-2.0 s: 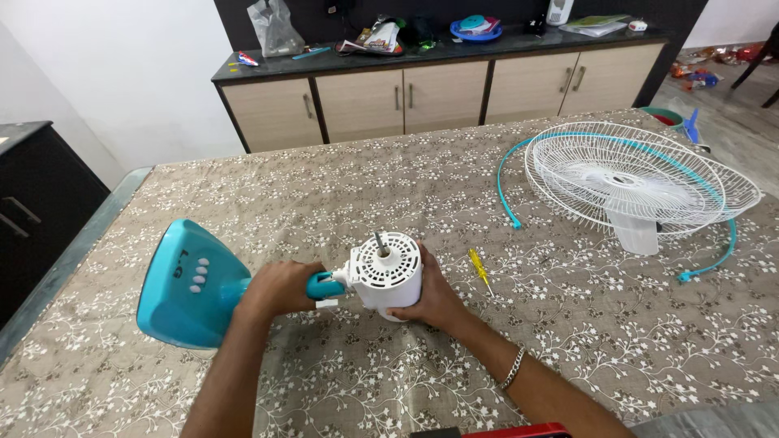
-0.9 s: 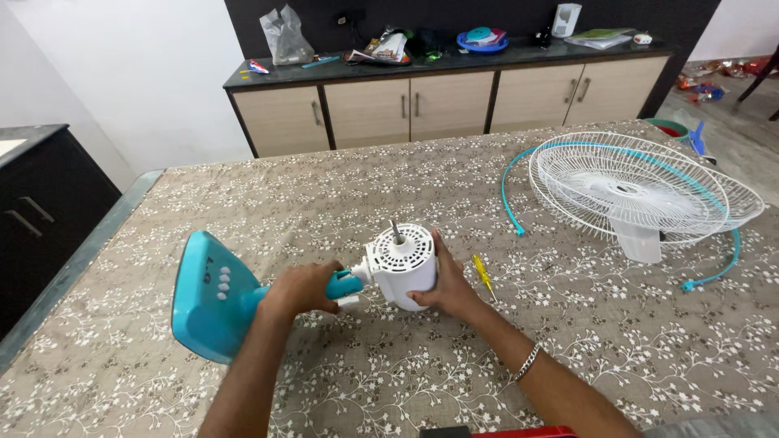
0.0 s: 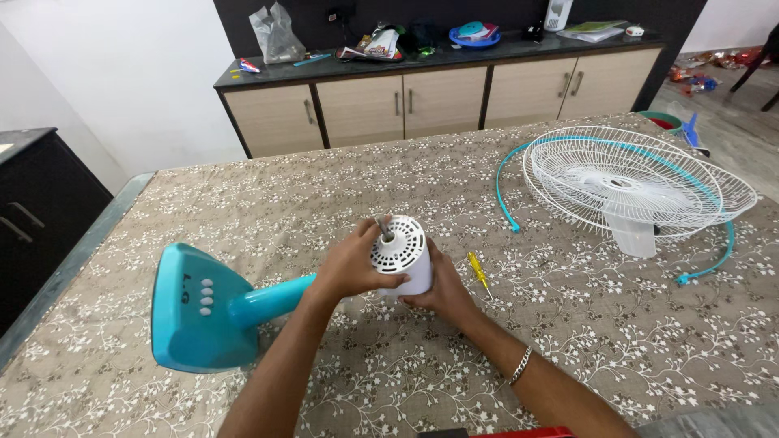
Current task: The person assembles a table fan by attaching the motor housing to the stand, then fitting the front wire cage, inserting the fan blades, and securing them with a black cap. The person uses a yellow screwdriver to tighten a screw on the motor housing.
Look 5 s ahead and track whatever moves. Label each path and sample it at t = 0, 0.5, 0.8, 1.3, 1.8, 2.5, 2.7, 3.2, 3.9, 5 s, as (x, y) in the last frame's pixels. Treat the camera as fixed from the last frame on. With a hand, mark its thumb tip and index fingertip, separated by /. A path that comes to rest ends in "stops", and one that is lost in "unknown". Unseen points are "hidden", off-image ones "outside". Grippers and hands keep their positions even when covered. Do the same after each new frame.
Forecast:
teal fan stand with white motor housing: (286, 296) (296, 297) (294, 299) (293, 298) (313, 297) (319, 279) (321, 271) (330, 244) (315, 257) (290, 272)
left hand: (405, 283)/(385, 217) (412, 289)/(396, 227) (413, 295)/(394, 226) (416, 288)/(392, 229) (341, 322)/(339, 249) (345, 294)/(354, 256) (350, 284)/(360, 249) (345, 265)/(358, 231) (335, 280)/(350, 242) (358, 296)/(349, 227)
right hand: (398, 304)/(418, 236) (413, 301)/(439, 228) (419, 316)/(428, 241) (417, 314)/(425, 239) (415, 315)/(424, 244) (423, 292)/(432, 252) (429, 288)/(440, 247) (424, 280)/(447, 236) (418, 290)/(445, 240) (405, 291)/(433, 242)

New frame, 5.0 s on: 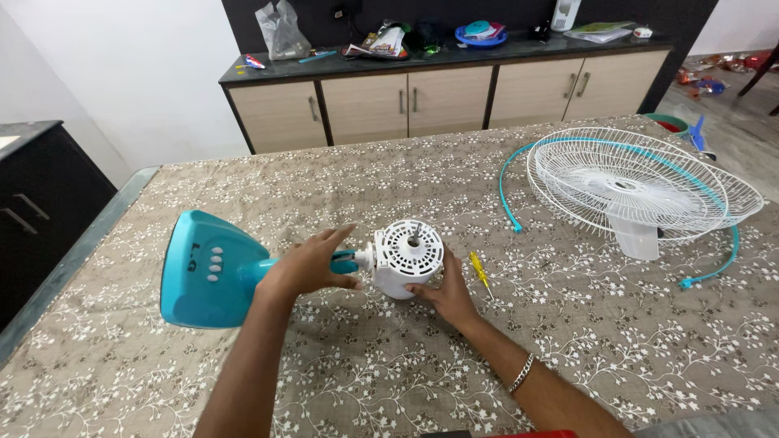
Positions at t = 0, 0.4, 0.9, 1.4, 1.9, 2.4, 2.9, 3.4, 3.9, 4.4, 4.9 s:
white wire rear fan guard: (634, 180) (634, 180) (634, 180) (634, 180) (634, 180) (634, 180) (634, 180) (634, 180) (630, 181) (520, 132) (382, 235)
left hand: (360, 292)/(352, 223) (353, 287)/(344, 235) (343, 293)/(333, 249) (343, 275)/(334, 234) (402, 306)/(393, 216) (404, 309)/(400, 225) (419, 307)/(417, 227) (415, 289)/(404, 229) (409, 296)/(401, 228) (403, 293)/(393, 222) (376, 297)/(362, 244)
right hand: (407, 288)/(436, 240) (405, 292)/(433, 241) (404, 293)/(434, 241) (404, 292)/(433, 242) (407, 298)/(438, 244) (404, 302)/(437, 246) (406, 299)/(441, 243) (550, 216)/(575, 185) (616, 215)/(620, 211) (561, 228)/(575, 216) (496, 318)/(510, 313)

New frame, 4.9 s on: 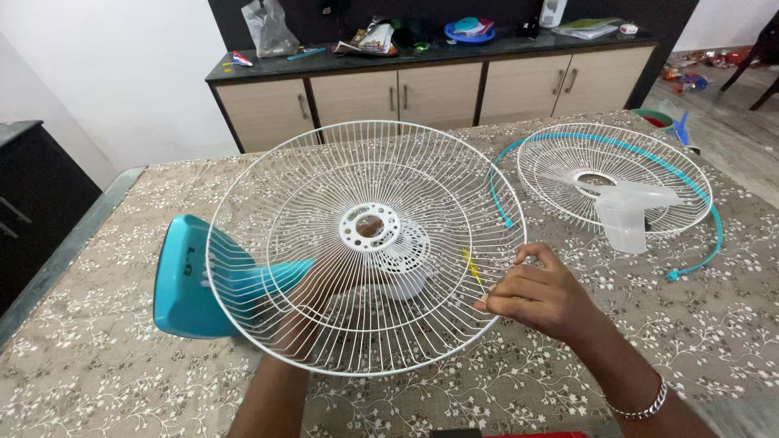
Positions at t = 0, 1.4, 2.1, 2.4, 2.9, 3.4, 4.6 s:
teal fan stand with white motor housing: (287, 275) (276, 275) (283, 273) (286, 274) (268, 277) (279, 277) (279, 280)
white wire rear fan guard: (369, 231) (385, 251) (388, 255) (392, 256) (393, 258) stops
left hand: (365, 295)/(352, 243) (339, 273)/(334, 245) (268, 276)/(257, 251) (272, 283)/(259, 264) (373, 263)/(365, 230) (395, 262)/(392, 243) (397, 262)/(391, 242)
right hand: (483, 313)/(497, 308) (385, 229)/(381, 220) (387, 231)/(383, 224) (388, 231)/(381, 226) (392, 236)/(383, 231) (436, 224)/(439, 177) (467, 179)/(468, 158)

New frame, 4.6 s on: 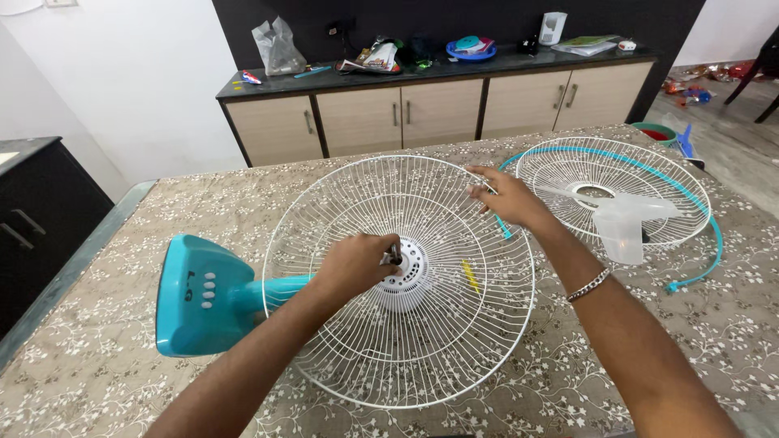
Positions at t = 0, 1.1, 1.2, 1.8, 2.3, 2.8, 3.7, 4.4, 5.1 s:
translucent fan blade: (618, 213) (577, 201) (575, 200) (579, 193) stops
white plastic locking ring nut: hidden hidden hidden (593, 211) (594, 214) (598, 212) (399, 227) (396, 260) (398, 274)
left hand: (401, 274)/(394, 254) (402, 272)/(395, 254) (402, 272)/(394, 255) (397, 270)/(389, 256) (396, 271)/(388, 259) (397, 274)/(389, 260) (402, 284)/(389, 251) (395, 282)/(388, 240) (408, 294)/(393, 258)
right hand: (469, 192)/(470, 171) (626, 221)/(630, 217) (632, 221)/(640, 211) (594, 223)/(597, 207) (586, 227)/(598, 210) (592, 215)/(610, 215) (403, 249)/(388, 209) (399, 280)/(382, 242) (399, 270)/(393, 262)

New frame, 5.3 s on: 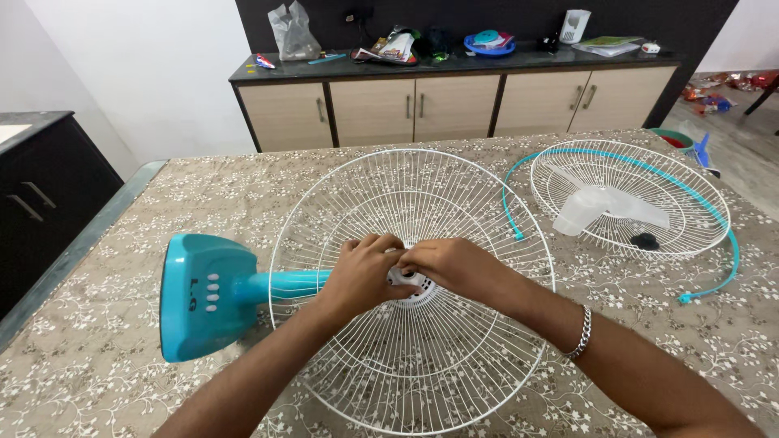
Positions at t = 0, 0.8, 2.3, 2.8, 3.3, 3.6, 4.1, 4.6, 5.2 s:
left hand: (416, 299)/(403, 265) (413, 296)/(403, 260) (391, 262)/(396, 219) (406, 285)/(412, 219) (421, 308)/(429, 243) (393, 277)/(401, 217) (422, 302)/(425, 230) (399, 286)/(411, 215) (389, 262)/(404, 226)

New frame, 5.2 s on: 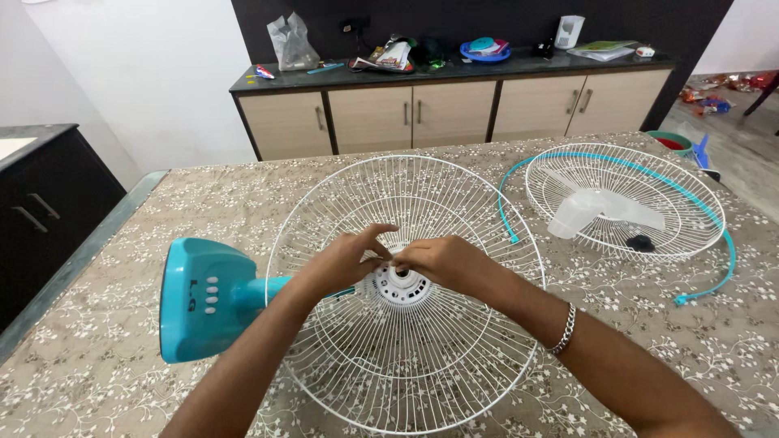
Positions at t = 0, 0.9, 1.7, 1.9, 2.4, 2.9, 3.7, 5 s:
left hand: (382, 266)/(396, 230) (386, 275)/(399, 231) (407, 290)/(408, 226) (389, 289)/(408, 225) (387, 276)/(399, 215) (400, 294)/(412, 216) (416, 283)/(397, 224) (408, 287)/(395, 229)

